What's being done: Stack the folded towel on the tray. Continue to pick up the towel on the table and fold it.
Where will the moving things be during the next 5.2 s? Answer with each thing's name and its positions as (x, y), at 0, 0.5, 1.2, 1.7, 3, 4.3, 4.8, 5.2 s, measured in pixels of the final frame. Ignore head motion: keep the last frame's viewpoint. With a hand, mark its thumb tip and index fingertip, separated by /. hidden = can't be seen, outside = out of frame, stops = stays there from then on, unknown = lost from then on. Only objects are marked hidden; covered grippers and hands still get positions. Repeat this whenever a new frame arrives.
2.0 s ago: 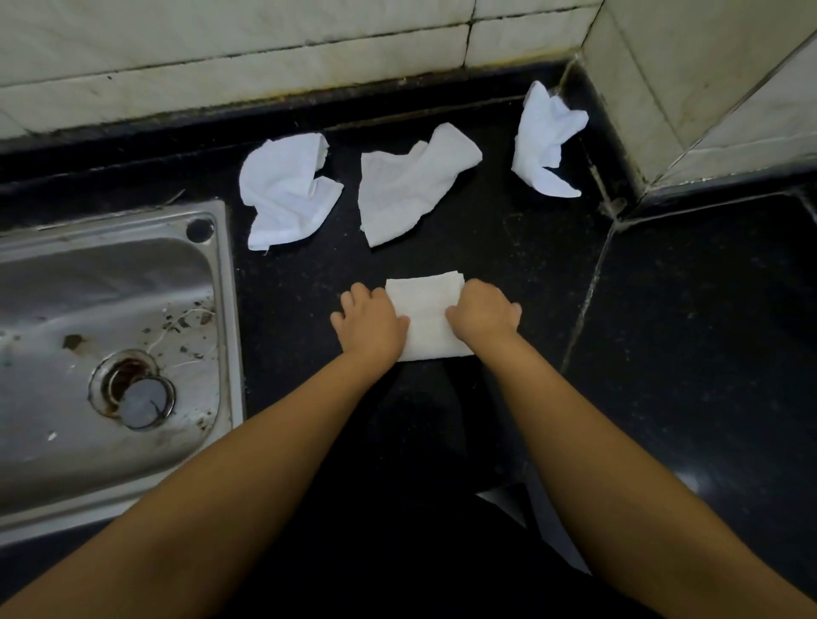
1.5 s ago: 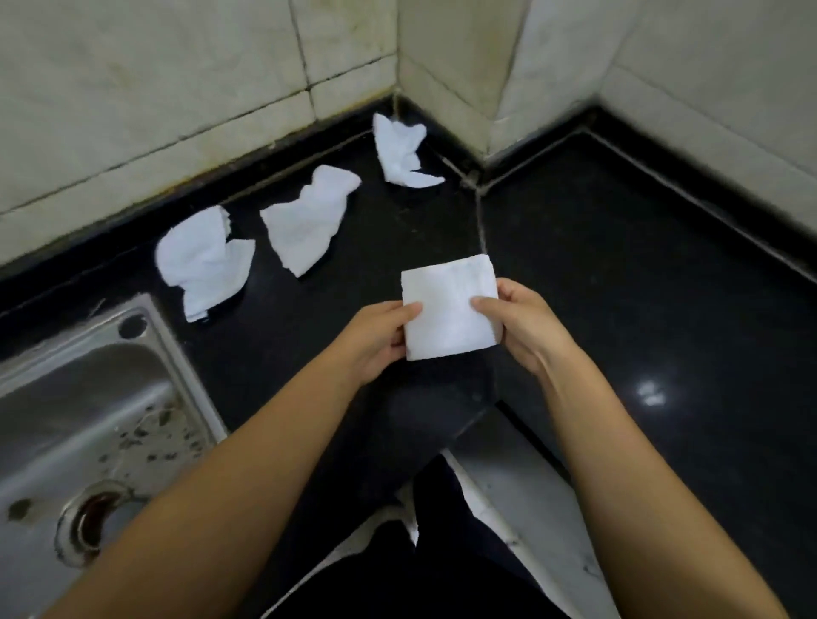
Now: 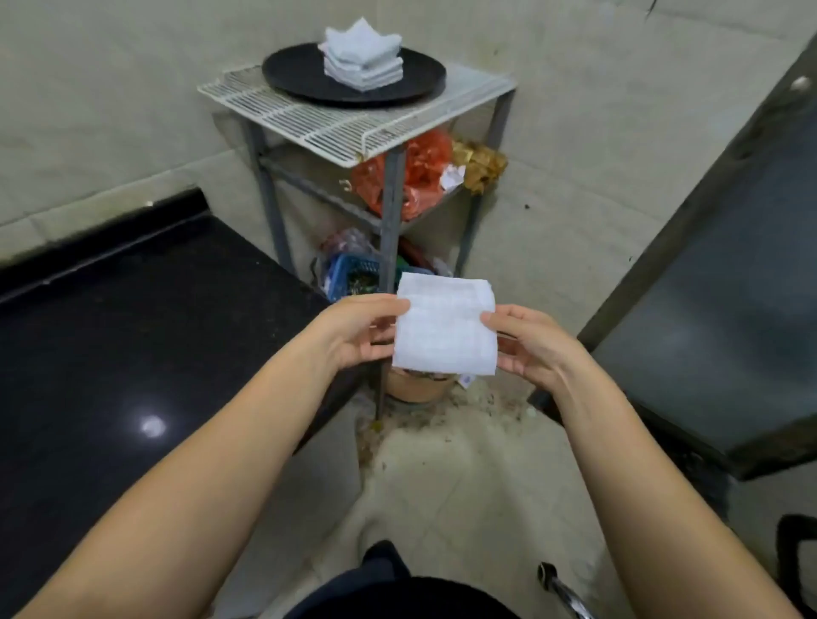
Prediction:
white towel: (446, 324) (415, 70) (370, 36) (393, 19) hidden hidden hidden hidden
left hand: (410, 310)/(409, 303) (385, 56)/(388, 50) (339, 46)/(342, 46) (290, 47)/(297, 61) unknown
right hand: (480, 317)/(479, 316) (434, 63)/(435, 60) (369, 41)/(375, 37) (329, 25)/(321, 34) outside unknown

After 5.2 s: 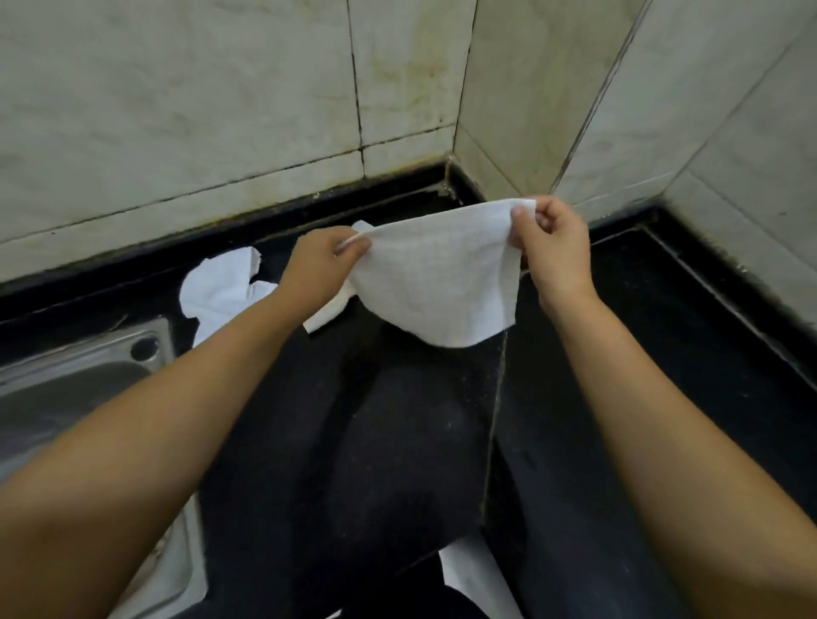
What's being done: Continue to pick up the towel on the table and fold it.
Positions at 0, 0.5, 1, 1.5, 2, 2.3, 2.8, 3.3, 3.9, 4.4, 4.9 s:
white towel: (442, 272) (408, 333) (396, 417) (380, 410) (375, 408) (341, 320) (355, 412) (359, 390) (360, 383) (477, 454) outside
left hand: (364, 235)/(362, 251) (314, 332)/(323, 336) (324, 400)/(316, 415) (324, 397)/(298, 385) (328, 409)/(318, 399) (305, 282)/(305, 288) (328, 459)/(332, 460) (326, 362)/(319, 370) (326, 378)/(321, 381) (445, 424)/(452, 422) outside
right hand: (517, 207)/(513, 209) (505, 325)/(497, 326) (470, 393)/(469, 396) (412, 363)/(406, 336) (320, 360)/(321, 353) (376, 258)/(372, 254) (387, 448)/(381, 449) (379, 351)/(379, 350) (384, 374)/(391, 364) (516, 464)/(509, 448) outside

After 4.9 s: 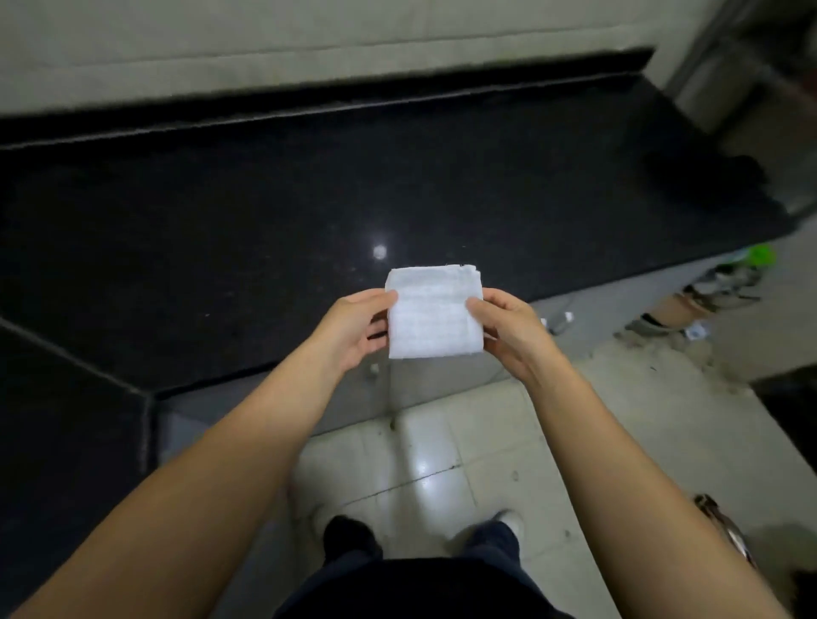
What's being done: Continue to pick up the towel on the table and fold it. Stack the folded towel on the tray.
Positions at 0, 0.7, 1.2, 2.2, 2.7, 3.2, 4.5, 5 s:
white towel: (435, 311) outside outside outside outside hidden hidden hidden
left hand: (398, 297)/(400, 293) outside outside outside outside (751, 193)/(720, 193) (7, 546)/outside outside
right hand: (469, 305)/(461, 300) outside outside outside outside (757, 147)/(720, 139) (49, 447)/(35, 439) outside

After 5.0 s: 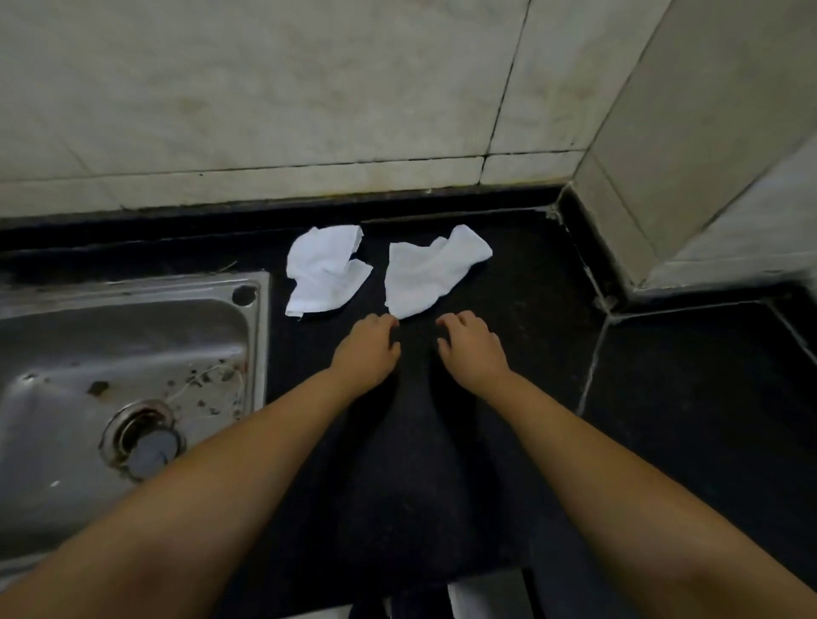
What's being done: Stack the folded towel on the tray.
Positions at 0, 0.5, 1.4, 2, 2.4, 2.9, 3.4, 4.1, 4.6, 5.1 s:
white towel: (430, 271) (435, 279) (463, 451) (497, 359) (488, 360) (454, 440) (448, 424) (458, 363) (438, 438) (439, 417)
left hand: (398, 341)/(395, 322) (402, 319)/(399, 316) (481, 366)/(489, 351) (439, 256)/(439, 277) (378, 323)/(391, 333) (380, 405)/(380, 418) (383, 401)/(358, 385) (416, 317)/(417, 322) (400, 479)/(406, 484) (408, 380)/(401, 389)
right hand: (439, 335)/(441, 316) (439, 319)/(440, 318) (509, 395)/(489, 389) (604, 303)/(587, 306) (589, 380)/(577, 377) (537, 436)/(533, 443) (496, 384)/(499, 357) (480, 300)/(479, 297) (468, 497)/(468, 500) (470, 386)/(472, 384)

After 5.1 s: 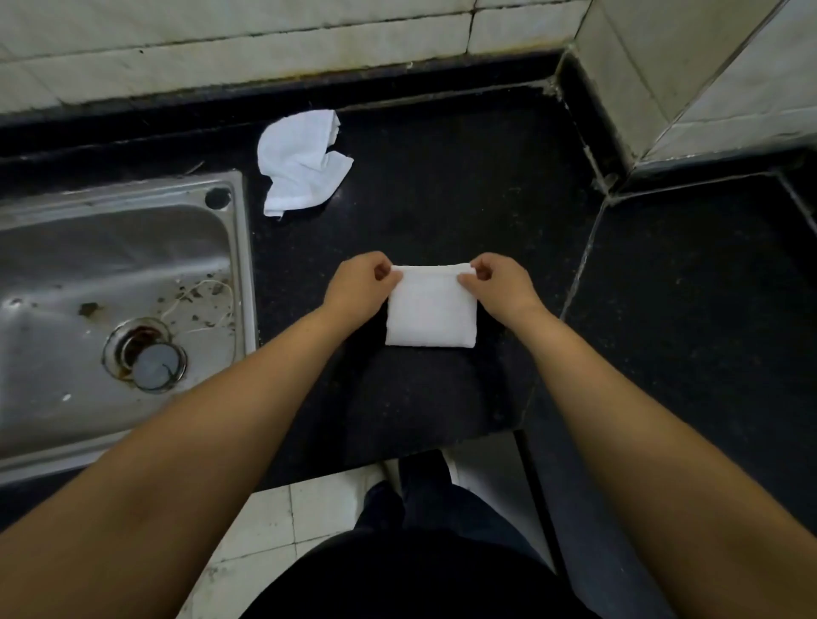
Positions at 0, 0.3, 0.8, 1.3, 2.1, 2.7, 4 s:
white towel: (431, 305) (430, 307) (437, 295) (532, 519) hidden hidden hidden
left hand: (398, 270)/(391, 279) (394, 270)/(382, 275) (412, 282)/(407, 277) (513, 478)/(521, 488) unknown
right hand: (461, 272)/(464, 271) (461, 275)/(472, 268) (463, 292)/(471, 285) (568, 561)/(571, 555) unknown

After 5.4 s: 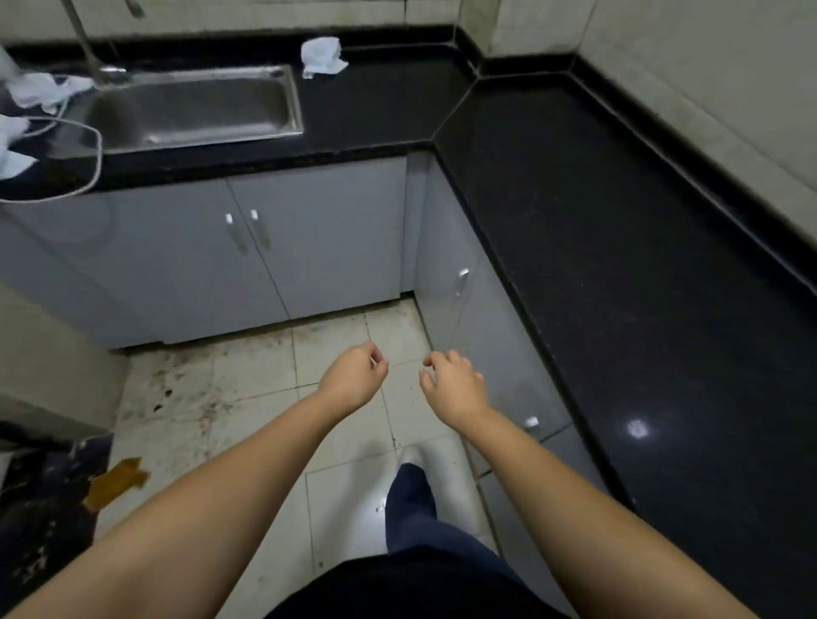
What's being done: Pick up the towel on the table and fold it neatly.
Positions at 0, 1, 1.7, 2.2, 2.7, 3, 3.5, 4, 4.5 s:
white towel: (323, 56) (323, 56) (325, 59) (342, 60) (371, 57) (395, 1) (396, 99) (401, 116) (402, 121)
left hand: (383, 357)/(381, 363) (323, 86)/(323, 93) (318, 82)/(318, 84) (339, 71)/(342, 76) (349, 39)/(352, 45) outside (361, 104)/(363, 106) (366, 93)/(364, 97) (362, 118)/(344, 107)
right hand: (423, 367)/(426, 359) (357, 90)/(360, 99) (331, 82)/(331, 83) (360, 67)/(360, 68) (413, 36)/(411, 40) outside (435, 111)/(432, 109) (436, 99)/(433, 103) (367, 105)/(369, 100)

